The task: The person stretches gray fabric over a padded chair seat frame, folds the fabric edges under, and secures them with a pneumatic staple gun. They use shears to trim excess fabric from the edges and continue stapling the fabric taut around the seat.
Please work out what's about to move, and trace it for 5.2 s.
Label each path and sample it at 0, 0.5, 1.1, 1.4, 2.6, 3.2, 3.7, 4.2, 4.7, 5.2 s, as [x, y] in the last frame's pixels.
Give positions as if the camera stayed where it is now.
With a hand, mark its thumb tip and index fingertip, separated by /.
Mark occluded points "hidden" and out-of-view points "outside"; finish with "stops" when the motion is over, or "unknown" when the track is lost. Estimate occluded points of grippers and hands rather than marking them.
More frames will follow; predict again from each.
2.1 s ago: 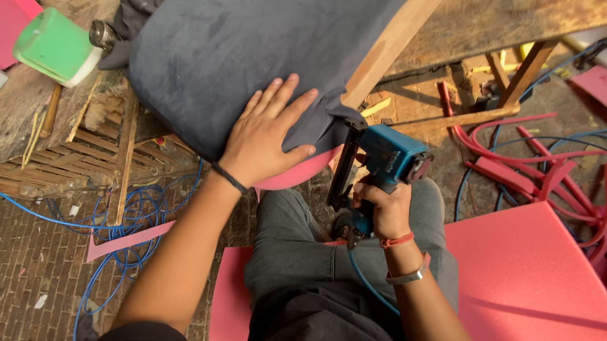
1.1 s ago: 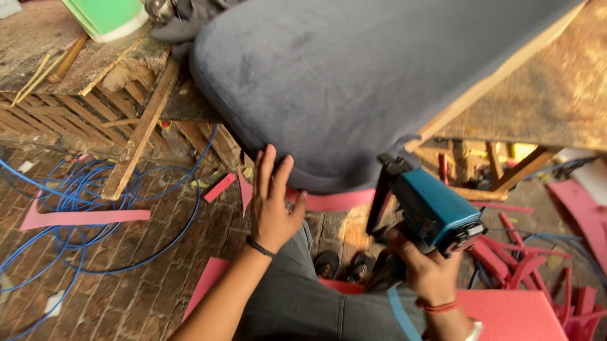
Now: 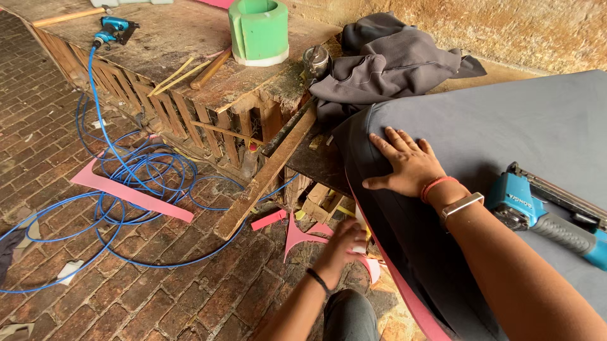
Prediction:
large metal shears with brass handles: hidden hidden hidden hidden [393, 297] outside outside outside outside outside
left hand: [360, 233]/[363, 225] [412, 260]/[436, 263] [364, 132]/[350, 124] [364, 135]/[344, 114] [409, 311]/[401, 303] outside outside outside outside outside
right hand: [366, 186]/[371, 134] [384, 191]/[385, 148] [389, 170]/[395, 143] [392, 171]/[396, 145] [470, 322]/[451, 314] outside outside outside outside outside

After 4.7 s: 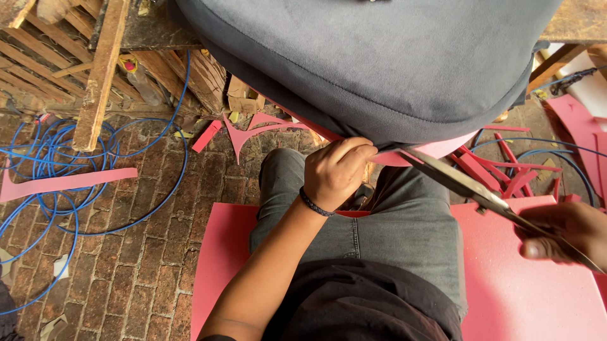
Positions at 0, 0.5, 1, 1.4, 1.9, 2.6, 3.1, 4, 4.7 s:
large metal shears with brass handles: [488, 202] [451, 192] [430, 178] [453, 181] [456, 183] [449, 176] [449, 180] [364, 132] [442, 157]
left hand: [366, 150]/[370, 148] [364, 154]/[370, 156] [356, 159]/[360, 158] [358, 158]/[356, 158] [362, 162]/[357, 161] [360, 161]/[352, 159] [361, 161]/[354, 160] [355, 179]/[345, 178] [380, 164]/[382, 152]
right hand: [512, 252]/[521, 234] [470, 240]/[492, 235] [443, 222]/[469, 219] [473, 231]/[504, 235] [479, 234]/[499, 236] [466, 221]/[497, 229] [466, 225]/[498, 232] [358, 161]/[403, 186] [430, 202]/[451, 199]

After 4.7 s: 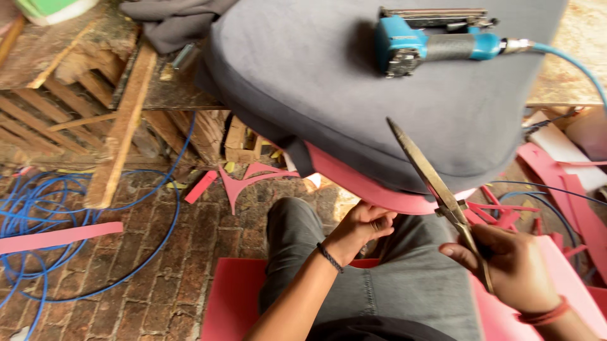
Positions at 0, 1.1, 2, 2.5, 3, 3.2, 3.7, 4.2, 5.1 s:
large metal shears with brass handles: [450, 207] [493, 158] [463, 132] [463, 141] [464, 149] [470, 146] [463, 146] [460, 141] [454, 145]
gray fabric scrap: hidden [403, 145] [401, 158] [402, 163] [403, 169] [401, 171] [401, 169] [400, 170] [399, 177]
left hand: [391, 214]/[389, 202] [413, 161]/[414, 162] [418, 144]/[430, 163] [421, 154]/[428, 171] [421, 162]/[429, 185] [419, 165]/[426, 188] [423, 165]/[427, 192] [421, 168]/[422, 197] [424, 180]/[417, 207]
right hand: [446, 250]/[463, 246] [527, 196]/[531, 178] [511, 147]/[508, 135] [508, 154]/[503, 141] [510, 163]/[494, 152] [511, 162]/[486, 148] [509, 162]/[509, 152] [503, 157]/[499, 148] [497, 158]/[495, 151]

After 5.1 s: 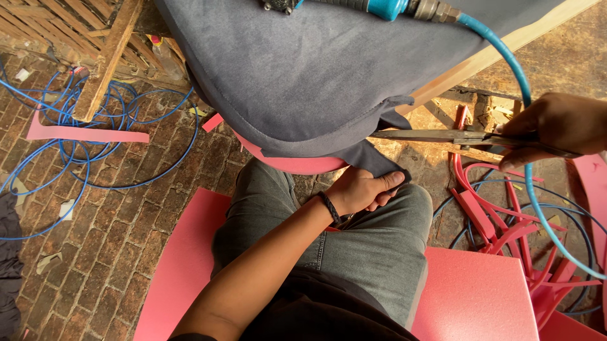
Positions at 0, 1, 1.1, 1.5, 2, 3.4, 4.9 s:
large metal shears with brass handles: [469, 138] [449, 128] [454, 128] [457, 125] [458, 120] [450, 132] [443, 139]
gray fabric scrap: [376, 161] [366, 172] [365, 170] [354, 154] [348, 154] [335, 157] [329, 152]
left hand: [401, 172]/[384, 198] [389, 195]/[370, 206] [394, 193]/[373, 198] [346, 148]/[349, 169] [349, 160]/[350, 184] [344, 166]/[341, 190] [331, 161]/[327, 170]
right hand: [511, 167]/[516, 157] [492, 154]/[507, 138] [490, 152]/[509, 138] [504, 154]/[511, 140] [508, 146]/[524, 135] [494, 159]/[502, 144] [481, 169]/[483, 156]

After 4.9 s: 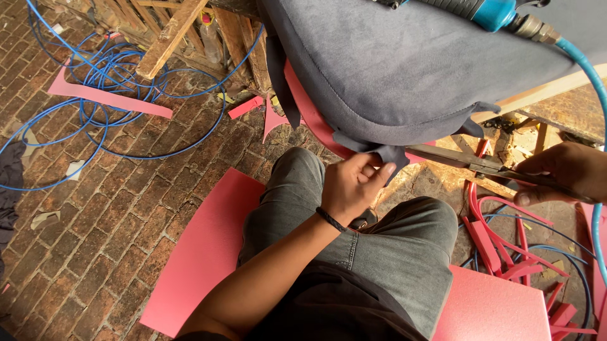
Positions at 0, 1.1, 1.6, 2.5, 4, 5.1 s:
large metal shears with brass handles: [484, 167] [478, 176] [473, 188] [458, 209] [452, 221] [410, 201]
gray fabric scrap: [387, 157] [372, 163] [366, 164] [354, 167] [345, 161] [335, 166]
left hand: [389, 166]/[379, 175] [384, 180]/[372, 197] [377, 183]/[364, 198] [358, 192]/[349, 201] [346, 172]/[342, 192] [334, 175]/[317, 192]
right hand: [521, 202]/[521, 190] [511, 213]/[526, 205] [503, 229]/[531, 218] [478, 257]/[496, 256] [465, 273]/[481, 271] [414, 244]/[436, 253]

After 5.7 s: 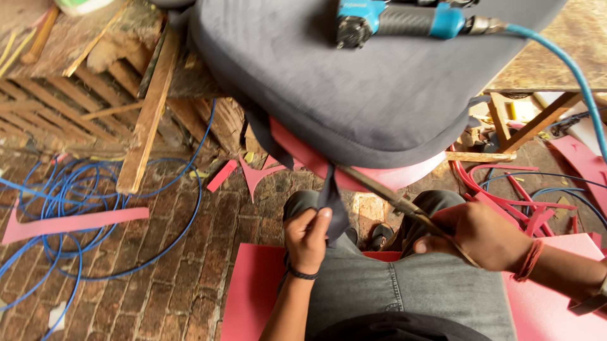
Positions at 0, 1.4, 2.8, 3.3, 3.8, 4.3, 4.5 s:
blue pneumatic staple gun: [398, 19] [398, 19] outside [482, 12] [525, 198] [524, 175] [524, 172]
large metal shears with brass handles: [406, 207] [374, 220] [283, 21] stops
gray fabric scrap: [332, 204] [295, 210] [264, 182] hidden hidden hidden hidden
left hand: [325, 209]/[324, 229] [281, 209]/[272, 229] [397, 160]/[383, 119] [402, 161]/[387, 110] [442, 103]/[495, 73] [434, 107]/[485, 81] [430, 109]/[478, 83]
right hand: [413, 248]/[428, 241] [387, 254]/[387, 251] [332, 37]/[327, 1] [421, 49]/outside [456, 208]/[449, 207] [450, 184]/[436, 174] [452, 180]/[435, 168]

